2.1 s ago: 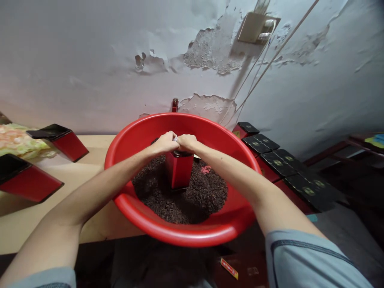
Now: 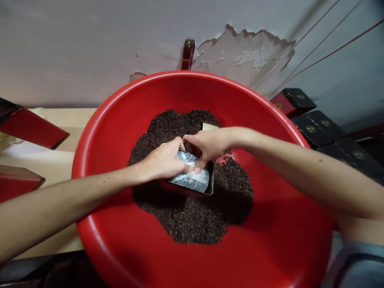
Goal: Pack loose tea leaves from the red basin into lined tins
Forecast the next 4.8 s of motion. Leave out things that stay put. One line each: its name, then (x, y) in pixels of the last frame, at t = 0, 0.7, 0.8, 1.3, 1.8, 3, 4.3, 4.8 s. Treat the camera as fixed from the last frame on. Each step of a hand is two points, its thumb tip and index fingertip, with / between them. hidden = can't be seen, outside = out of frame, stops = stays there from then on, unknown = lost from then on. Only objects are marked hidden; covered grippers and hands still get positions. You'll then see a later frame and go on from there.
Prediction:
red tea tin: (190, 181) (190, 178) (188, 178) (192, 180) (178, 189) outside (300, 111) hidden
black tin lid with gold inside: (209, 128) (206, 125) (210, 114) (217, 148) (189, 161) outside (303, 97) hidden
left hand: (190, 172)/(184, 153) (189, 168)/(182, 151) (189, 168)/(182, 151) (189, 171)/(183, 152) (161, 190)/(181, 165) unknown
right hand: (198, 164)/(187, 147) (216, 116)/(215, 111) (221, 111)/(218, 107) (233, 159)/(223, 140) (195, 196)/(186, 164) unknown

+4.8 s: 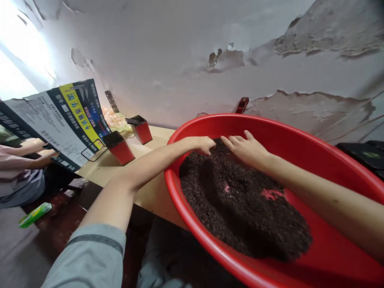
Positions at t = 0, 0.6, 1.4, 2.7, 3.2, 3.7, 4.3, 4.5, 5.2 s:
red tea tin: (121, 150) (121, 150) (119, 140) hidden (261, 159) (294, 122) (325, 122) (328, 122) (309, 123)
black tin lid with gold inside: (112, 139) (112, 139) (112, 123) (239, 141) (240, 138) stops
left hand: (208, 154)/(212, 151) (199, 147)/(210, 126) (111, 142)/(109, 141) (248, 128)/(244, 116) (247, 156)/(248, 132) (214, 201)/(227, 203) (212, 164)/(212, 164) (228, 184)/(233, 185) (240, 169)/(247, 170)
right hand: (223, 149)/(218, 140) (206, 146)/(214, 148) (121, 138)/(119, 135) unknown

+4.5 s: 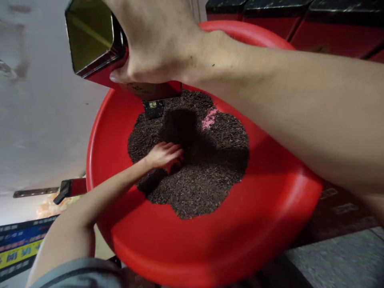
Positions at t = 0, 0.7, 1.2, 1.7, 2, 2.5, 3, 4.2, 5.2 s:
red tea tin: (111, 56) (118, 65) (152, 146) (160, 164) (163, 162) (154, 167) (155, 168) (155, 168) (159, 159)
clear plastic liner bag: hidden hidden (148, 139) (153, 162) (160, 157) (144, 155) (132, 151) (130, 149) (156, 146)
left hand: (177, 157)/(182, 153) (176, 132)/(183, 125) (126, 157)/(133, 156) (145, 158)/(153, 158) (152, 157)/(155, 159) (135, 149)/(136, 151) (100, 143)/(100, 137) (97, 137)/(100, 143) unknown
right hand: (108, 49)/(101, 1) (123, 89)/(99, 17) (154, 150)/(146, 132) (161, 150)/(159, 141) (161, 149)/(165, 140) (149, 143)/(152, 142) (159, 141)/(156, 140) (140, 136)/(143, 135) (173, 145)/(155, 133)

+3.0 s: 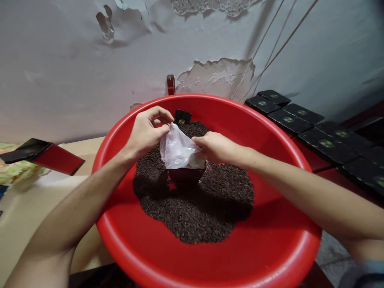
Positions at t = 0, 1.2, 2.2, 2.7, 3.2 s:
clear plastic liner bag: (179, 149) (188, 146) (187, 156) (187, 159) (188, 159)
left hand: (171, 128)/(174, 124) (180, 123)/(167, 128) unknown
right hand: (199, 153)/(195, 151) (201, 141)/(201, 142) (207, 163)/(192, 146) (206, 172)/(191, 160) (197, 163)/(200, 159)

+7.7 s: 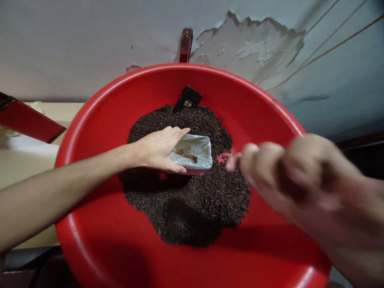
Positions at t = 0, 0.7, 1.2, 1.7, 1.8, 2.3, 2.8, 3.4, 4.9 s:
red tea tin: (191, 160) (153, 163) stops
clear plastic liner bag: (192, 153) (153, 155) (151, 153) (151, 153) (151, 153) (151, 153) (151, 153) (151, 153) (154, 151)
handful of dark tea leaves: hidden hidden hidden hidden hidden hidden (207, 117) (174, 123) (152, 159)
left hand: (184, 170)/(189, 132) (161, 124)/(154, 129) (143, 110)/(138, 116) (141, 118)/(136, 121) (142, 120)/(137, 122) (137, 124)/(137, 126) (137, 125)/(137, 127) (138, 123)/(138, 128) (140, 125)/(138, 129)
right hand: (260, 157)/(246, 142) (171, 150)/(166, 142) (192, 128)/(202, 118) (193, 133)/(199, 124) (193, 134)/(199, 124) (194, 135)/(198, 125) (198, 114)/(202, 115) (163, 100)/(165, 106) (126, 143)/(134, 141)

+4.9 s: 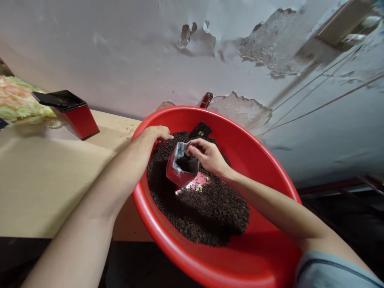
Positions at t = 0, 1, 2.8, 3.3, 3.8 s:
right hand: (188, 146)/(185, 147) (212, 158)/(221, 156) (201, 130)/(201, 129) (225, 123)/(204, 128) (218, 179)/(215, 170)

